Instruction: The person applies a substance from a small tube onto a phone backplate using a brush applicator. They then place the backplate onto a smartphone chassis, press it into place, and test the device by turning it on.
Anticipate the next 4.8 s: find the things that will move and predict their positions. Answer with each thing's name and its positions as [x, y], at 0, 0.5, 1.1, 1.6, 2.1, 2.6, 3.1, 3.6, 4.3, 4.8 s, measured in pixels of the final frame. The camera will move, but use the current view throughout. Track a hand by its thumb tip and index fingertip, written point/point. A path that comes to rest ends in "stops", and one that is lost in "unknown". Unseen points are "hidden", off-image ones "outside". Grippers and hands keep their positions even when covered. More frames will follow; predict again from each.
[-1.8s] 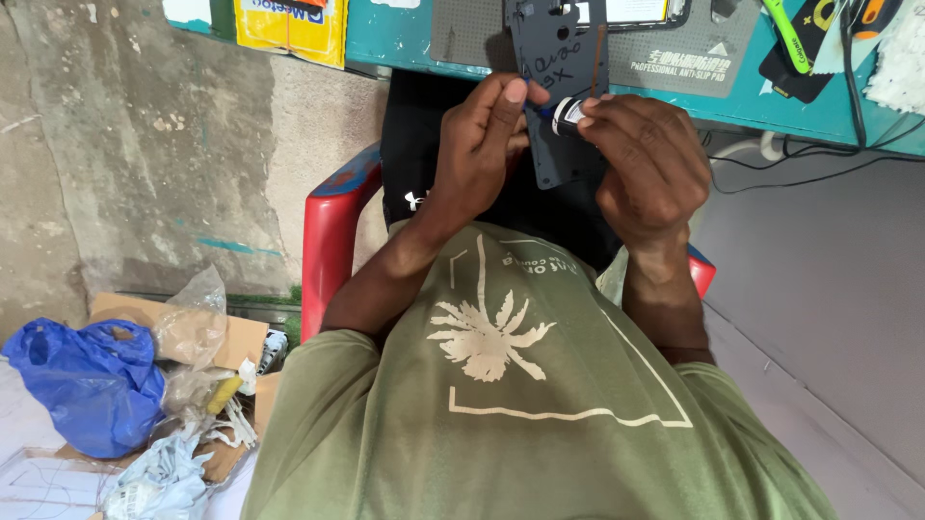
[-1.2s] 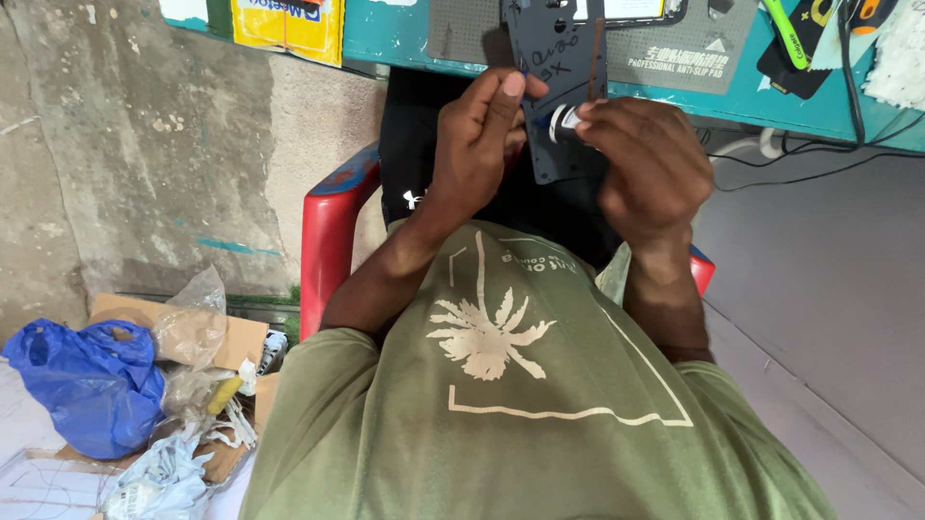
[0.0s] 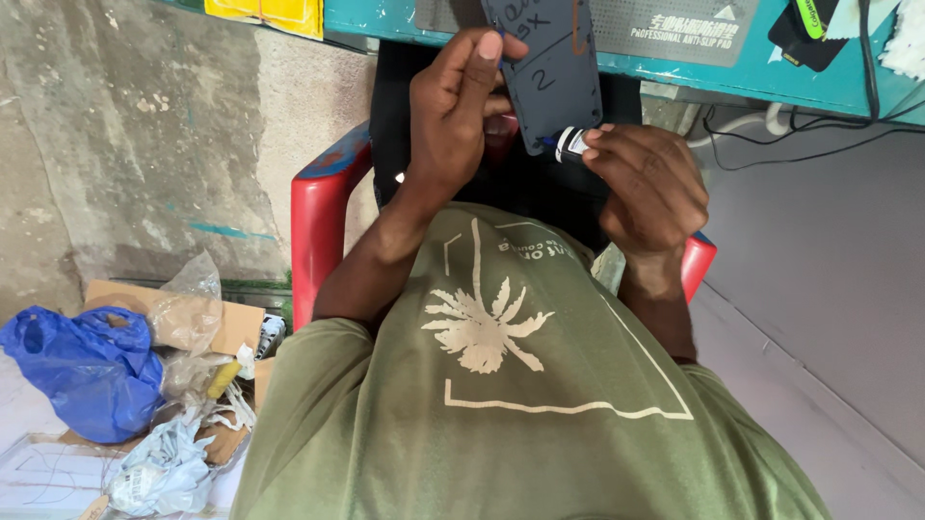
black glue tube with blue nozzle: [580, 144] [574, 147] [576, 147] [655, 141] [632, 127] [628, 126] [626, 126] [625, 125] [640, 115] [636, 99]
right hand: [608, 148]/[594, 152] [600, 148]/[588, 154] [602, 151]/[588, 152] [686, 149]/[679, 137] [665, 135]/[649, 130] [660, 126]/[643, 129] [659, 126]/[641, 131] [655, 126]/[642, 131] [677, 127]/[660, 119] [666, 106]/[655, 104]

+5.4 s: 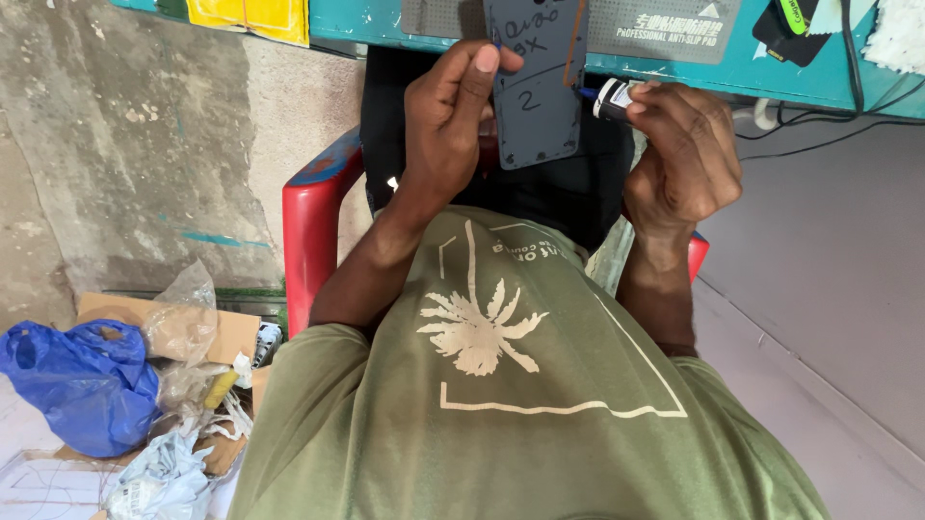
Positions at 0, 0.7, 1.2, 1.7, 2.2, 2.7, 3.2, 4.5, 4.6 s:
dark gray phone backplate: [535, 61] [536, 65] [556, 78] [558, 79] [559, 79] [558, 80] [549, 68] [562, 82] [563, 82]
black glue tube with blue nozzle: [620, 100] [679, 80] [688, 1] [676, 6] [680, 4] [733, 24] [638, 73] [630, 70] [631, 70]
small blue tube cap: hidden hidden [517, 71] [517, 75] [517, 75] [515, 75] [517, 78] [536, 100] [536, 99]
left hand: [487, 59]/[517, 66] [492, 62]/[518, 67] [518, 82]/[533, 84] [518, 85]/[531, 84] [518, 87]/[531, 86] [512, 85]/[530, 88] [520, 92]/[520, 77] [539, 113]/[533, 93] [539, 114]/[533, 94]
right hand: [647, 101]/[635, 105] [726, 94]/[711, 74] [734, 12]/outside [717, 21]/[701, 4] [720, 28]/[705, 4] [767, 14]/[770, 5] [648, 69]/[680, 35] [635, 67]/[660, 34] [636, 67]/[659, 30]

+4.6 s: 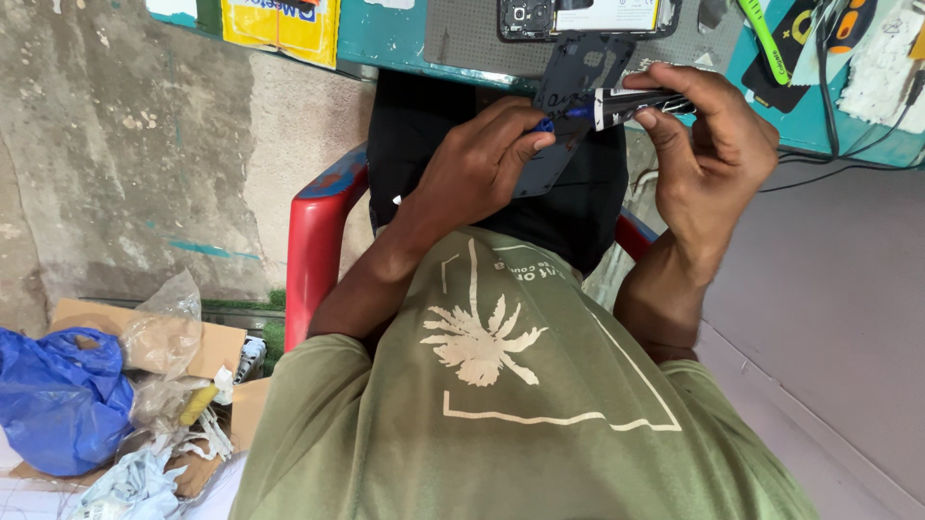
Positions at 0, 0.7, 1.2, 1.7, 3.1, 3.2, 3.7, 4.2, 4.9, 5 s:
dark gray phone backplate: [568, 113] [568, 115] [568, 117] [569, 118] [548, 141] [550, 143] [548, 142] [549, 154] stops
black glue tube with blue nozzle: [632, 105] [630, 108] [629, 108] [630, 108] [616, 133] [610, 136] [643, 131] [636, 149] stops
small blue tube cap: [543, 127] [545, 129] [545, 131] [546, 130] [540, 151] [542, 152] [537, 149] [540, 174] stops
left hand: [545, 140]/[540, 122] [546, 140]/[543, 124] [548, 143]/[544, 126] [547, 141]/[544, 125] [537, 164]/[534, 150] [535, 165]/[538, 154] [527, 160]/[534, 144] [547, 193]/[526, 177] stops
right hand: [636, 103]/[658, 73] [634, 102]/[656, 71] [631, 102]/[652, 66] [635, 102]/[656, 67] [643, 126]/[626, 107] [631, 127]/[618, 108] [651, 124]/[678, 87] [643, 145]/[670, 112] stops

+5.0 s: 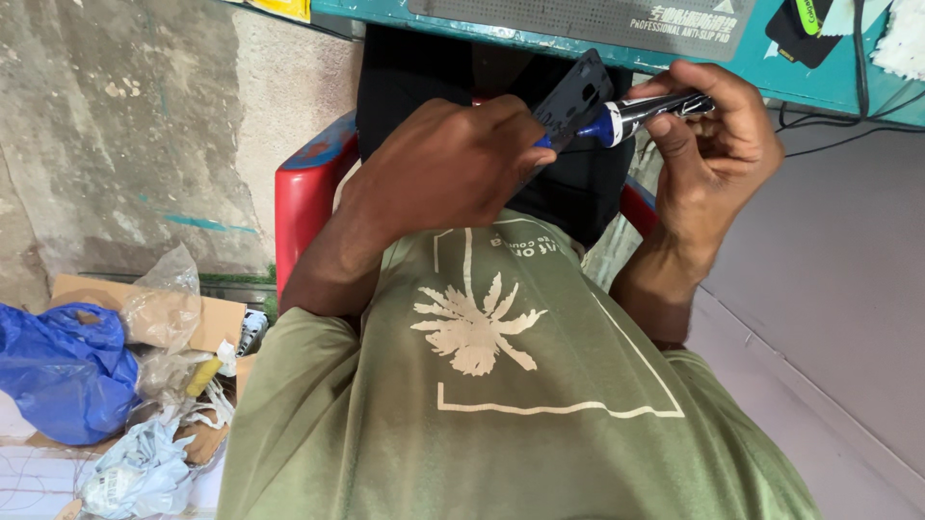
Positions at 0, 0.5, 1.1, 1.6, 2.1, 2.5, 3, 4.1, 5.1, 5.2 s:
black glue tube with blue nozzle: [646, 113] [643, 113] [643, 114] [642, 113] [641, 117] [637, 128] [631, 142] [621, 143] stops
small blue tube cap: [543, 143] [543, 143] [542, 143] [541, 143] [541, 144] [535, 150] [529, 159] [524, 149] hidden hidden
left hand: [548, 167]/[520, 150] [549, 168]/[518, 149] [546, 166]/[516, 149] [547, 167]/[517, 148] [546, 167]/[514, 151] [546, 168]/[516, 156] [537, 175]/[516, 158] [532, 162]/[509, 149] [532, 153]/[508, 147] [532, 154]/[508, 148]
right hand: [653, 107]/[686, 65] [647, 106]/[679, 68] [649, 107]/[677, 73] [649, 107]/[677, 72] [651, 115]/[676, 77] [642, 123]/[668, 90] [633, 136]/[659, 107] [624, 139]/[649, 112] [581, 162]/[642, 104] [573, 170]/[632, 110]

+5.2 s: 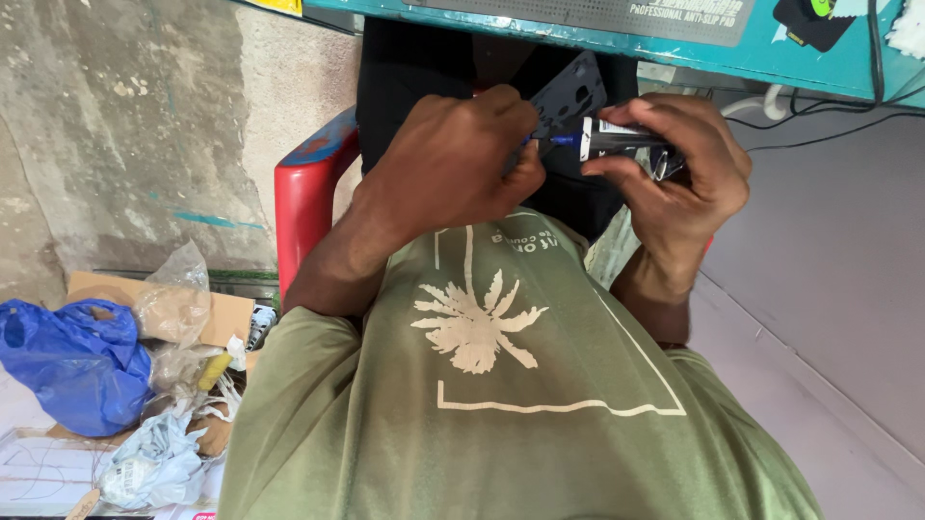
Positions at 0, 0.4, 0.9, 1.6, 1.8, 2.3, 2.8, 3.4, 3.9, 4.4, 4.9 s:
dark gray phone backplate: [549, 116] [553, 115] [561, 131] [587, 56] outside outside outside outside stops
black glue tube with blue nozzle: [624, 142] [624, 143] [620, 152] [686, 117] [693, 87] [695, 80] [697, 76] [683, 88] [668, 107] stops
small blue tube cap: hidden hidden hidden hidden hidden hidden hidden [548, 68] [567, 73] stops
left hand: [535, 148]/[511, 142] [535, 153]/[511, 147] [536, 176]/[516, 158] [540, 54]/[539, 64] outside outside outside [569, 86]/[574, 45] [580, 93]/[588, 56] stops
right hand: [577, 164]/[638, 101] [574, 159]/[613, 119] [582, 170]/[608, 131] [680, 131]/[692, 95] [684, 95]/[701, 63] [689, 81]/[704, 50] [694, 81]/[705, 47] [638, 100]/[689, 63] [612, 111]/[677, 79] stops

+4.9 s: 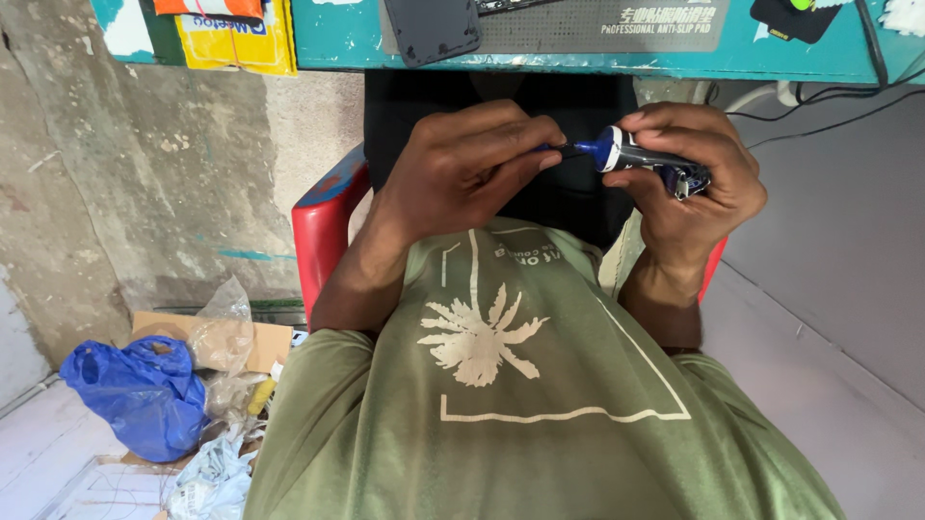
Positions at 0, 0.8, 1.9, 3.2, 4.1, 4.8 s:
black glue tube with blue nozzle: [647, 157] [644, 162] [641, 162] [658, 167] [660, 168] [682, 123]
left hand: [554, 162]/[557, 135] [549, 165]/[555, 141] [546, 172]/[553, 154] [581, 181]/[586, 158] [564, 177]/[625, 129] [617, 113]/[641, 66]
right hand: [595, 164]/[649, 134] [591, 169]/[640, 140] [594, 164]/[640, 138] [642, 185]/[667, 144] [616, 166]/[664, 138] [650, 123]/[680, 93]

